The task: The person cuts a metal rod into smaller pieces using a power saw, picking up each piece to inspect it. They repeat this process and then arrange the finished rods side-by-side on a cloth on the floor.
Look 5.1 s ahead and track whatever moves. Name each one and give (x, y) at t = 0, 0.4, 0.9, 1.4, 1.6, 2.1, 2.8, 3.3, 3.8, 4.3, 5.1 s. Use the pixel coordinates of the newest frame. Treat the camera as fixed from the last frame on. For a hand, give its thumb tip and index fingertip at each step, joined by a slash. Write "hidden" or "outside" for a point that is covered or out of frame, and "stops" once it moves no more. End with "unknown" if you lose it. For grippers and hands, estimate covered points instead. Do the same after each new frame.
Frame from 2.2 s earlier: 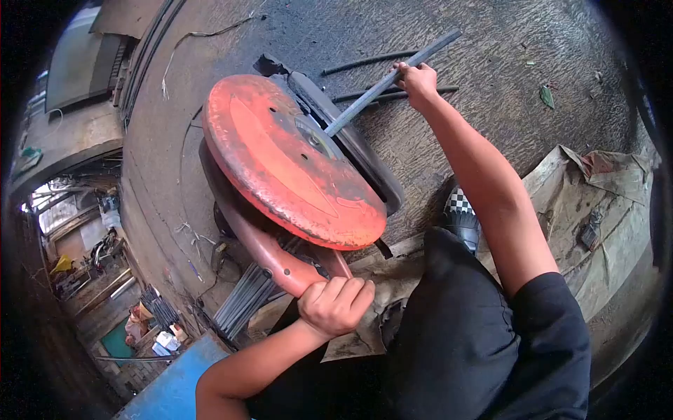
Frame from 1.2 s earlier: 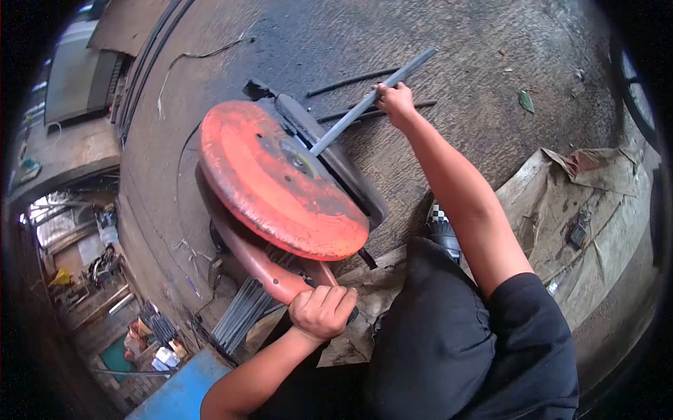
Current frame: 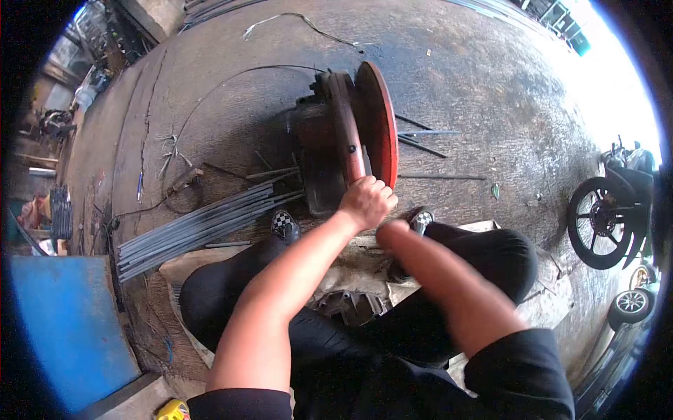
red chop saw: (349, 136) (347, 135) (347, 133) (346, 131) (345, 133) (347, 134) (349, 136) (348, 134) (348, 121) (350, 116) (351, 111)
left hand: (388, 202)/(386, 204) (389, 202)/(384, 205) (389, 203)/(386, 204) (388, 204)/(384, 205) (388, 203)/(385, 204) (389, 203)/(385, 204) (389, 201)/(385, 204) (381, 185)/(387, 166) (369, 149)/(340, 127) (367, 108)/(339, 96) (369, 109)/(349, 102)
right hand: (384, 250)/(385, 244) (354, 214)/(355, 210) (355, 218)/(369, 214) (370, 212)/(375, 206) (348, 219)/(357, 214) (380, 207)/(383, 204) (349, 202)/(353, 201) (347, 200)/(352, 204) (349, 216)/(355, 214) stops

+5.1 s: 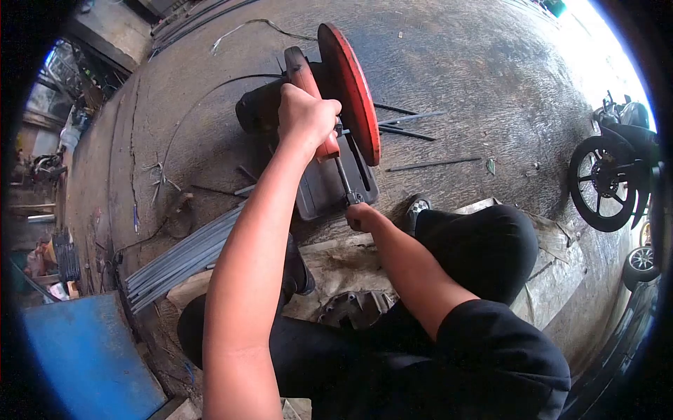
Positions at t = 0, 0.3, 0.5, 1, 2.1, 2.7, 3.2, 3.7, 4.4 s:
red chop saw: (321, 111) (321, 111) (321, 110) (321, 114) (318, 122) (318, 130) stops
left hand: (333, 107)/(311, 103) (334, 107)/(315, 104) (330, 105)/(305, 99) (326, 111)/(299, 103) (344, 165)/(313, 143) (346, 178)/(317, 155) (346, 181)/(318, 156) stops
right hand: (344, 215)/(349, 214) (348, 215)/(349, 214) (379, 193)/(378, 195) (346, 97)/(356, 72) (358, 142)/(373, 117) (358, 150)/(372, 125) (359, 150)/(372, 129) (359, 156)/(372, 130) (359, 155)/(371, 134)

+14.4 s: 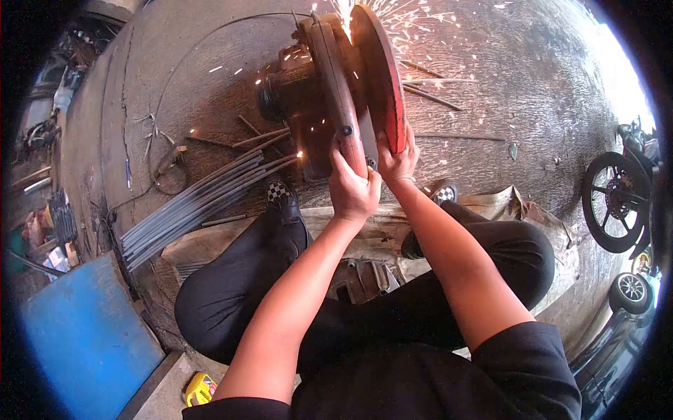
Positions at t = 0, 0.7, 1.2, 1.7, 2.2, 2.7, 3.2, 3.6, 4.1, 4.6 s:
grey metal rod: (427, 81) (427, 81) (427, 81) (427, 81) (427, 81) (445, 82) (499, 55) (533, 64) (517, 81) hidden
red chop saw: (344, 93) (342, 92) (343, 94) (343, 97) (338, 83) (335, 84) (335, 72) (336, 59) (332, 60) (339, 55)
left hand: (368, 168)/(336, 135) (369, 169)/(336, 135) (368, 170)/(335, 136) (368, 170)/(336, 137) (366, 132)/(337, 84) (369, 130)/(332, 83) (366, 99)/(333, 58) (357, 32)/(328, 20) (337, 26)/(314, 18) outside
right hand: (381, 136)/(400, 112) (381, 138)/(392, 116) (382, 138)/(392, 117) (381, 140)/(394, 120) (437, 97)/(437, 100) (434, 91)/(432, 87) (469, 56)/(469, 51) (487, 48)/(481, 58) (473, 69)/(467, 77) unknown

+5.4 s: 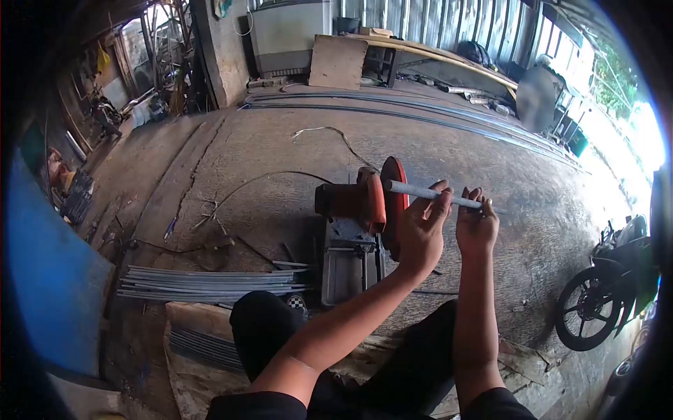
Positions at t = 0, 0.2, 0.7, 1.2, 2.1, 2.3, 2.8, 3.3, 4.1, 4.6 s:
grey metal rod: (450, 199) (446, 199) (468, 191) (506, 192) (424, 272) (420, 273) (418, 268) (416, 268) (419, 268) (411, 272)
red chop saw: (366, 218) (366, 218) (366, 218) (366, 218) (355, 213) stops
left hand: (445, 195)/(446, 187) (441, 198)/(442, 188) (395, 168)/(400, 168) (446, 189)/(444, 196) (387, 179)/(374, 177) stops
right hand: (490, 200)/(480, 194) (484, 201)/(472, 195) (491, 192)/(481, 186) (504, 184)/(499, 178) (412, 254)/(407, 260) (408, 257)/(403, 263) (406, 255)/(404, 249) (404, 261)/(405, 245) (408, 252)/(402, 259) (400, 258)/(397, 261)

